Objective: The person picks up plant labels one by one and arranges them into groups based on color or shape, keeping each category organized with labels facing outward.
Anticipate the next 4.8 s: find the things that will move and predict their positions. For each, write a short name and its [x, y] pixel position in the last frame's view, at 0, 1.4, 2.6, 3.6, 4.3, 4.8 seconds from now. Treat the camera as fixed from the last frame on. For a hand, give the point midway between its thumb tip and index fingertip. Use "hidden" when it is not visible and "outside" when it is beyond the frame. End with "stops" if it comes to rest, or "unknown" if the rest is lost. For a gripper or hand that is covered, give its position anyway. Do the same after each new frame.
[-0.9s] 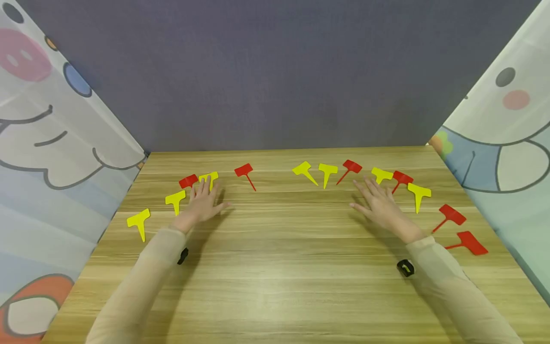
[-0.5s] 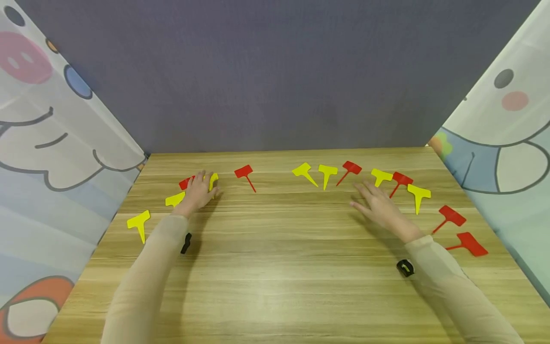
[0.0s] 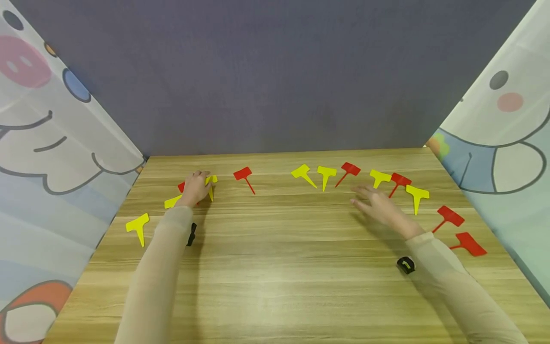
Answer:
yellow T-shaped plant label: [211, 183] [211, 183] [212, 184] [234, 191] [257, 203] [262, 204]
left hand: [206, 178] [206, 181] [207, 180] [232, 181] [258, 195] [264, 197]
right hand: [355, 196] [352, 196] [349, 195] [339, 190] [335, 189] [334, 189]

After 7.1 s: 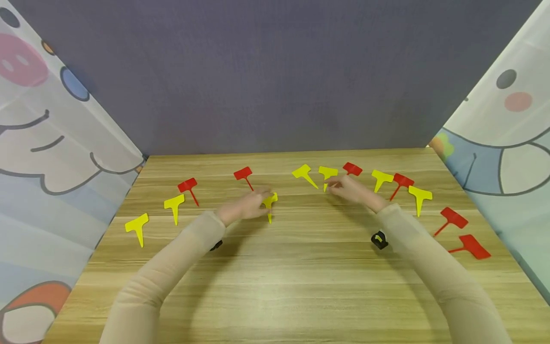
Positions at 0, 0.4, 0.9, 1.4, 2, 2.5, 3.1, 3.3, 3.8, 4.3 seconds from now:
right hand: [328, 187] [319, 180] [314, 173] [304, 168] [302, 168] [300, 168] [301, 168] [300, 168] [306, 166] [307, 174]

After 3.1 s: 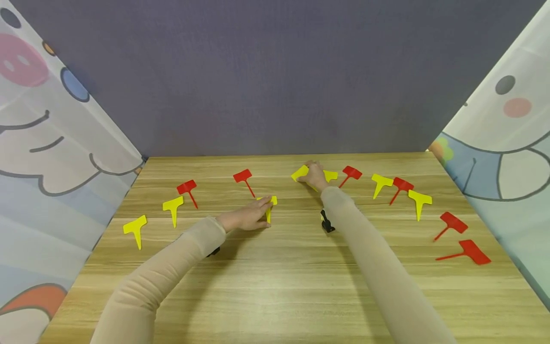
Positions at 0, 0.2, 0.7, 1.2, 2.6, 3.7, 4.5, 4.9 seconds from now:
yellow T-shaped plant label: [302, 175] [303, 175] [304, 178] [302, 185] [291, 203] stops
right hand: [301, 171] [300, 170] [306, 168] [307, 177] [297, 197] [291, 200] [294, 198] [300, 195]

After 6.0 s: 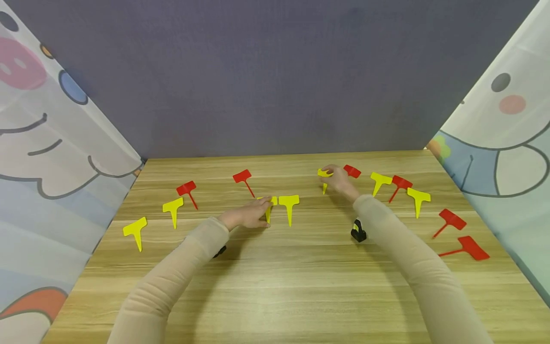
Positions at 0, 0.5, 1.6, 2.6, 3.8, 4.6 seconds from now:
yellow T-shaped plant label: [326, 176] [326, 176] [326, 177] [325, 177] [323, 181] [316, 193]
right hand: [321, 175] [327, 173] [327, 173] [327, 175] [328, 175] [322, 188]

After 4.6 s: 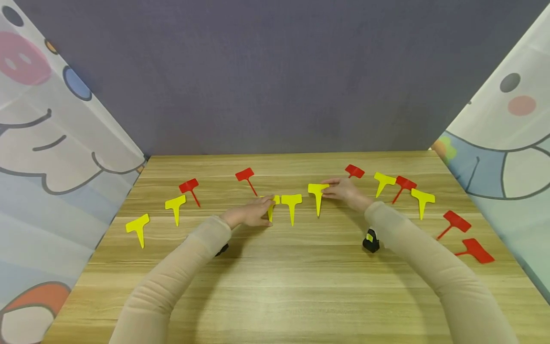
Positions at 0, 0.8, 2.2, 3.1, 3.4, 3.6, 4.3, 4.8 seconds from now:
right hand: [325, 187] [320, 196] [317, 199] [321, 198] [328, 195] [335, 193] [367, 182] [383, 178]

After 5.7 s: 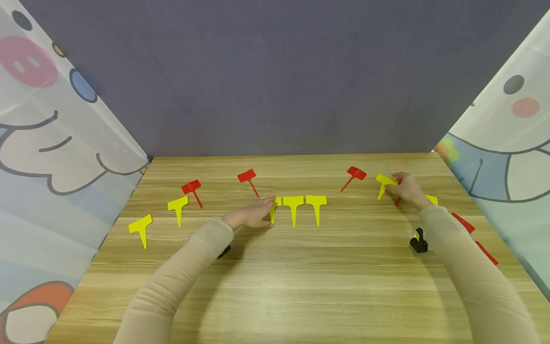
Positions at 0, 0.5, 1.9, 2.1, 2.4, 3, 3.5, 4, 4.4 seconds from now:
yellow T-shaped plant label: [385, 183] [384, 182] [383, 182] [382, 181] [377, 181] [368, 185] [358, 190] [350, 195] [346, 198]
right hand: [395, 181] [392, 182] [389, 179] [387, 177] [383, 177] [372, 180] [362, 186] [354, 191] [350, 194]

